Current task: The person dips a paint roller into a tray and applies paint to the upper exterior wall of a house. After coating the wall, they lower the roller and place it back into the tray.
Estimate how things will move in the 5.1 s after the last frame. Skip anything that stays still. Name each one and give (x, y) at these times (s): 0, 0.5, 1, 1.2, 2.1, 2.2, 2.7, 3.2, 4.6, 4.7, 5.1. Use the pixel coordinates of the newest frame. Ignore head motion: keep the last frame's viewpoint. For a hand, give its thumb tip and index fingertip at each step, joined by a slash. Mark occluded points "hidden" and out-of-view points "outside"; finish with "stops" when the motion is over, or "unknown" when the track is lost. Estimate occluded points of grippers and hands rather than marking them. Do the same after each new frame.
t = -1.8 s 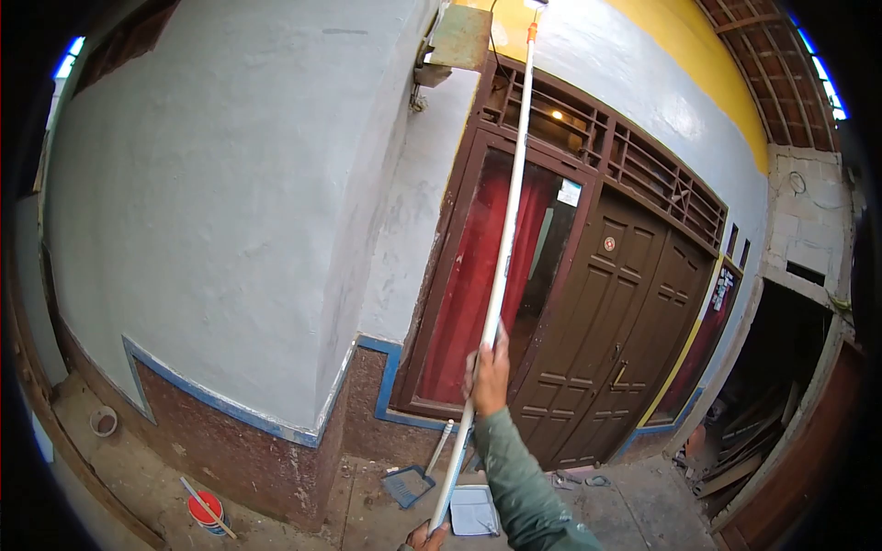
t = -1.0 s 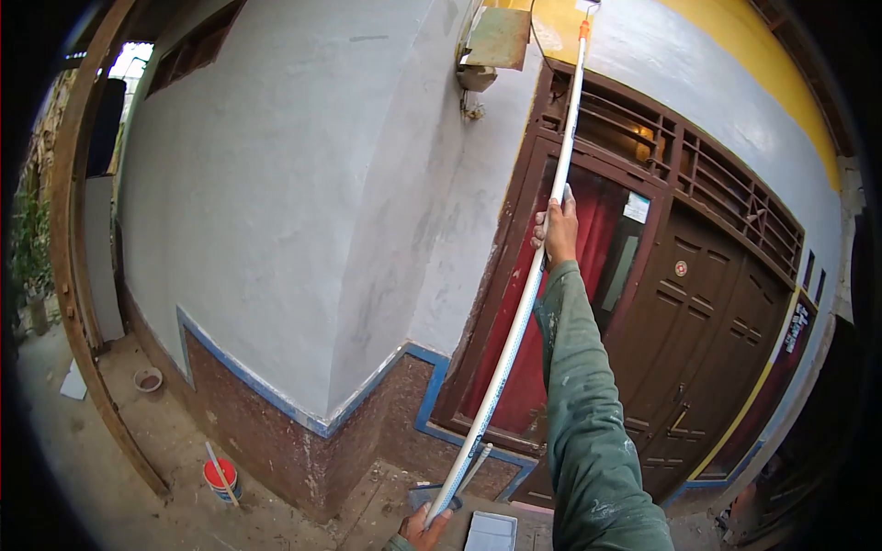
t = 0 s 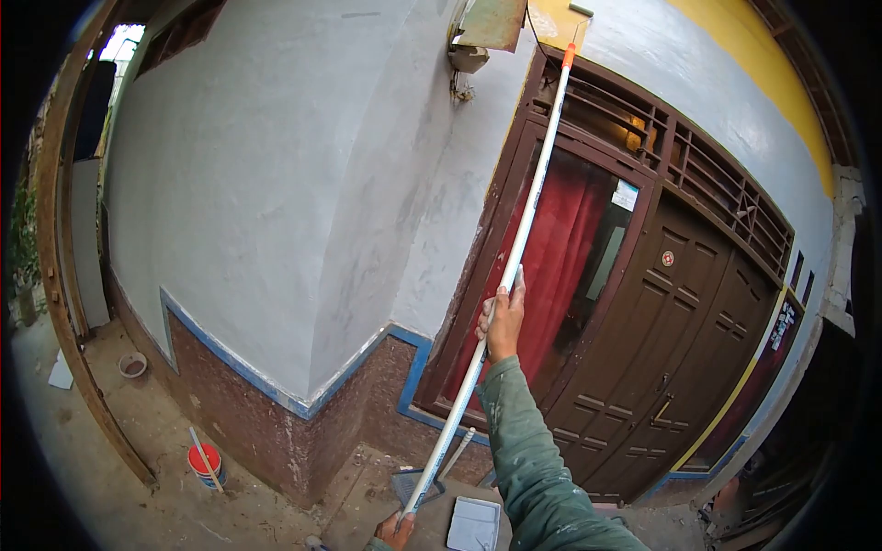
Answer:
paint roller on long white pole: (515, 262) (516, 263) (526, 250) (521, 256) (496, 295) (495, 294) (512, 274) (494, 298) (493, 309) stops
left hand: (407, 516)/(413, 516) (404, 518)/(411, 529) (422, 502)/(428, 507) (412, 514)/(416, 519) (377, 550)/outside (380, 548)/outside (397, 527)/(405, 537) outside unknown
right hand: (503, 288)/(519, 270) (502, 300)/(518, 281) (533, 223)/(547, 206) (521, 245)/(537, 227) (474, 340)/(494, 321) (479, 332)/(498, 312) (522, 239)/(536, 223) (486, 312)/(502, 294) unknown

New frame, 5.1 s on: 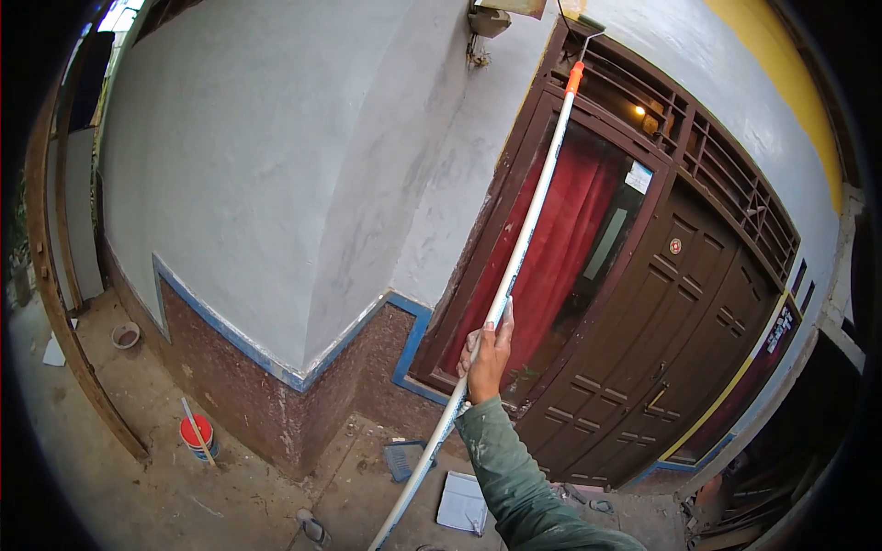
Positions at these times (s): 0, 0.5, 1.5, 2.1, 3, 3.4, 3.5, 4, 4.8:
paint roller on long white pole: (506, 287) (506, 288) (514, 269) (499, 291) (527, 224) (547, 201) (555, 196) (556, 194) (541, 229)
left hand: (370, 550)/outside outside (383, 542)/(374, 545) outside (403, 494)/(395, 481) (422, 460)/(411, 462) (423, 468)/(415, 471) (413, 480)/(416, 469) (405, 526)/(398, 520)
right hand: (490, 324)/(509, 303) (492, 321)/(510, 301) (516, 262)/(532, 242) (482, 329)/(503, 308) (497, 299)/(514, 276) (525, 262)/(539, 236) (547, 224)/(557, 201) (576, 135)/(583, 119) (538, 244)/(550, 222)

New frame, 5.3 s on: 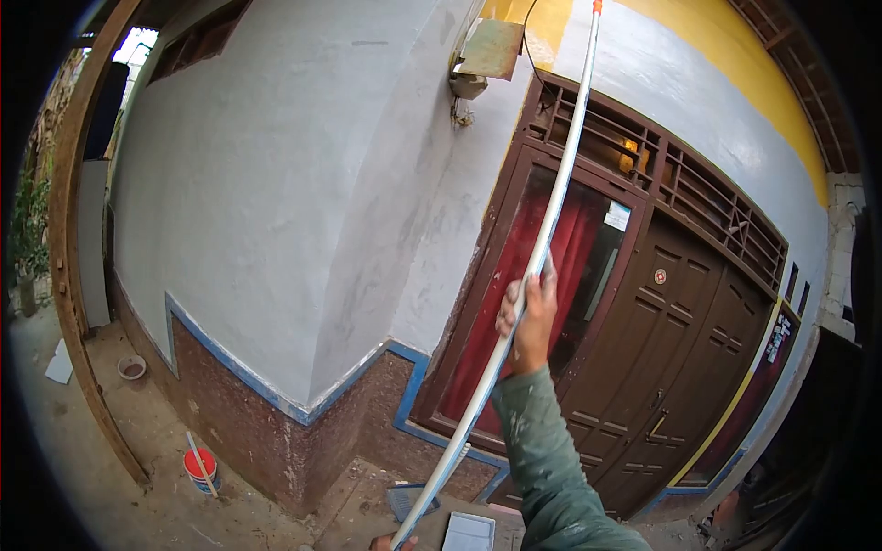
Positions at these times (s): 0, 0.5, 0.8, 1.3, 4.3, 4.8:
paint roller on long white pole: (540, 251) (567, 256) (569, 264) (568, 268) hidden hidden
left hand: (413, 542)/(406, 541) (466, 504)/(455, 506) (481, 504)/(467, 509) (481, 509)/(470, 511) unknown
right hand: (534, 276)/(544, 253) (582, 211)/(586, 194) (583, 216)/(587, 200) (578, 236)/(582, 221) unknown

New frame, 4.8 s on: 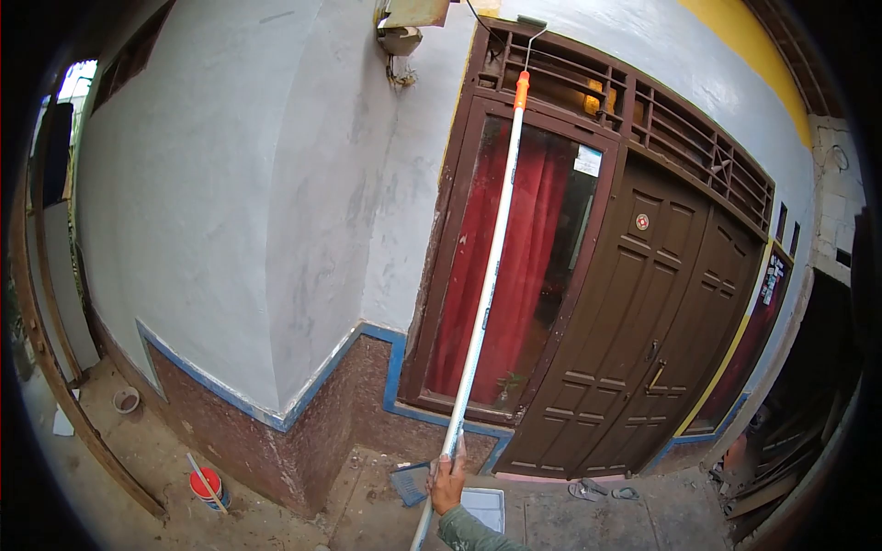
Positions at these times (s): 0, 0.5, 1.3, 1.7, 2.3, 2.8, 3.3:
paint roller on long white pole: hidden (495, 287) (544, 164) (553, 166) (550, 188) (536, 223) (521, 259)

